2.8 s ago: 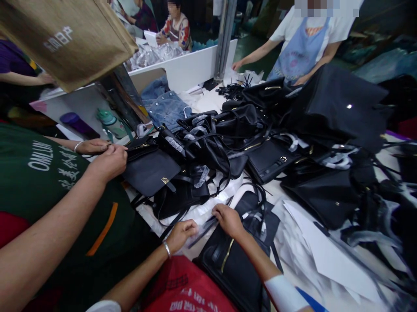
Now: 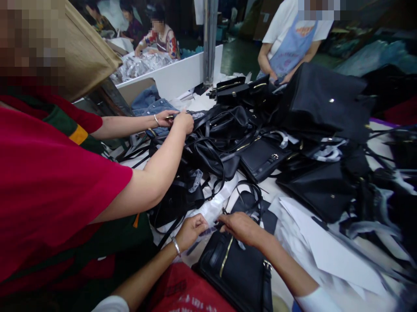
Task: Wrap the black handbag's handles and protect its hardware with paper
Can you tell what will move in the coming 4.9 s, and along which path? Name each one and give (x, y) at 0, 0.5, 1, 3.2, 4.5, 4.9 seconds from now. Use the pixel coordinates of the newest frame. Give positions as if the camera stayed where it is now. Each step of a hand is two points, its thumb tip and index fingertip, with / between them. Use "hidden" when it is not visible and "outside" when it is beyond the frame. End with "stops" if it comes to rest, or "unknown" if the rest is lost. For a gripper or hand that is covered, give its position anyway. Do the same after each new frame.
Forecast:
black handbag with gold front zipper: (238, 258) (241, 262) (240, 258) (246, 274) stops
translucent protective strap sleeve: (203, 228) (210, 237) (211, 238) (178, 280) (203, 261) (203, 268)
left hand: (208, 226)/(207, 229) (210, 236)/(209, 239) (209, 232)/(208, 226) unknown
right hand: (225, 228)/(222, 225) (220, 237)/(220, 237) (220, 235)/(221, 235) (220, 256)/(223, 253) (217, 266)/(215, 247) (219, 263)/(220, 260)

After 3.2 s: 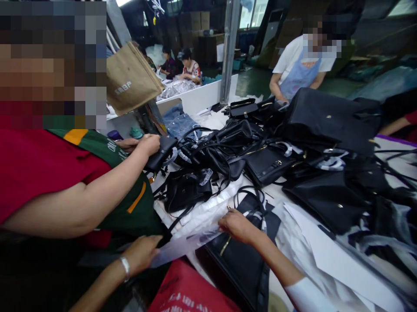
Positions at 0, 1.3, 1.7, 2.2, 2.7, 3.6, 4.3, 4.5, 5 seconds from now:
black handbag with gold front zipper: (242, 250) (239, 247) (241, 250) (244, 249) (242, 248) (238, 264) (240, 259) (241, 259) (247, 252)
translucent protective strap sleeve: (186, 243) (207, 231) (206, 236) (199, 243) (205, 239) (202, 247) (205, 243) (206, 243) (220, 234)
right hand: (221, 230)/(224, 231) (218, 234)/(217, 224) (220, 234)/(221, 234) (220, 235)/(216, 224) (218, 236)/(220, 234) (218, 249)/(220, 246) (233, 240)/(232, 236) (230, 238)/(232, 238) (240, 226)/(239, 228)

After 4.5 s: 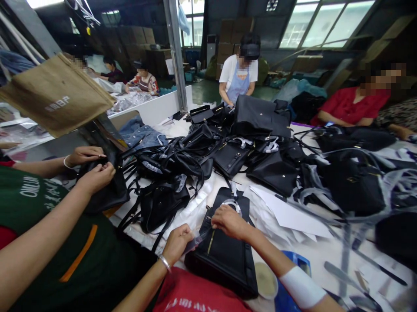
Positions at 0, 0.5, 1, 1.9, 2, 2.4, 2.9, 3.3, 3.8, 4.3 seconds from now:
black handbag with gold front zipper: (225, 243) (229, 235) (233, 230) (233, 226) (234, 224) stops
translucent protective strap sleeve: (193, 242) (204, 228) (195, 224) (207, 225) (208, 224) (211, 220) (212, 219) (210, 220) (207, 224) (211, 220)
left hand: (194, 234)/(193, 238) (203, 223)/(202, 227) (199, 218)/(197, 222) (220, 212)/(218, 216) (221, 212)/(219, 216) (220, 208)/(218, 211) (223, 204)/(219, 209) (219, 205)/(217, 208) (218, 211)/(214, 212) (220, 211)/(220, 218)
right hand: (213, 228)/(215, 228) (219, 215)/(219, 218) (221, 217)/(217, 216) (226, 215)/(223, 216) (231, 209)/(227, 205) (232, 202)/(229, 202) (226, 205)/(223, 203) (225, 204)/(220, 204) (225, 210)/(222, 211) (223, 211)/(219, 208)

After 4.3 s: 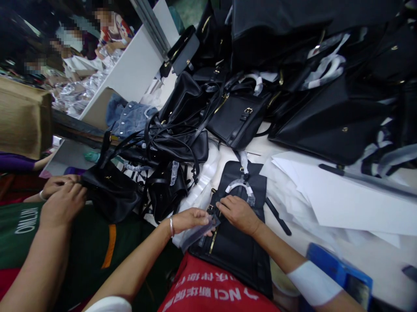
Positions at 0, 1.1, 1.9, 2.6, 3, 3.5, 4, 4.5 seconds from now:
translucent protective strap sleeve: (197, 234) (204, 223) (211, 214) (215, 210) (219, 208) (221, 210) (218, 212) (214, 212)
left hand: (210, 221)/(214, 225) (214, 210)/(211, 212) (223, 202)/(221, 204) (224, 196)/(223, 198) (229, 195)/(229, 198) (235, 195)/(233, 198) (234, 194)/(232, 196) (231, 194)/(229, 197)
right hand: (222, 211)/(217, 205) (221, 208)/(219, 210) (234, 198)/(227, 196) (242, 201)/(236, 194) (242, 206)/(235, 199) (246, 207)/(241, 200) (237, 209)/(237, 207) (244, 204)/(242, 205)

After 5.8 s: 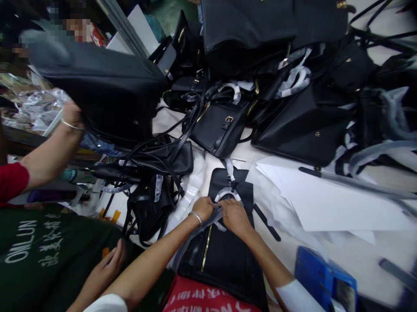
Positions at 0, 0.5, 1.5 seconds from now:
translucent protective strap sleeve: (201, 225) (199, 228) (193, 230)
left hand: (214, 205)/(214, 209) (216, 203)/(216, 206) (176, 258)/(184, 254)

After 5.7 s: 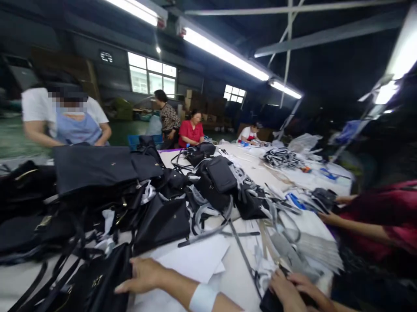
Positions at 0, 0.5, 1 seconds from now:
right hand: (187, 217)/(189, 211) (228, 179)/(232, 176) (220, 191)/(220, 188)

